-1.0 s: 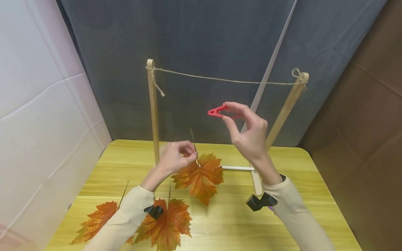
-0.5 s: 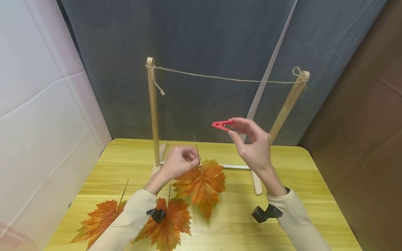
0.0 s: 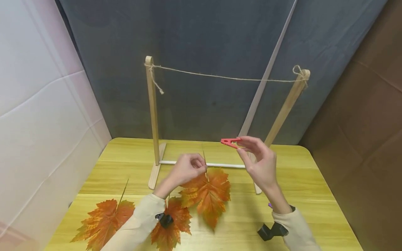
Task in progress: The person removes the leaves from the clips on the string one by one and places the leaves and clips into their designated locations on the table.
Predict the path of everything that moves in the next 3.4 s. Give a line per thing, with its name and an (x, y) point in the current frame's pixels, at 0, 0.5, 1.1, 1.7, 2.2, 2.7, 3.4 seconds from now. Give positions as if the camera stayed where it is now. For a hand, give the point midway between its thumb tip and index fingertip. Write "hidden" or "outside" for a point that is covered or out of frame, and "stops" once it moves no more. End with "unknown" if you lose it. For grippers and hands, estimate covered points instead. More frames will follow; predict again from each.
orange maple leaf: (209, 195) (213, 200) (219, 207) (223, 212) (223, 214) stops
red clothespin: (231, 142) (240, 154) (253, 167) (260, 179) (269, 192) (272, 210) (273, 218)
left hand: (197, 168) (202, 174) (207, 181) (209, 185) (212, 186) stops
right hand: (230, 145) (239, 155) (252, 168) (259, 180) (267, 193) (270, 209) (270, 219)

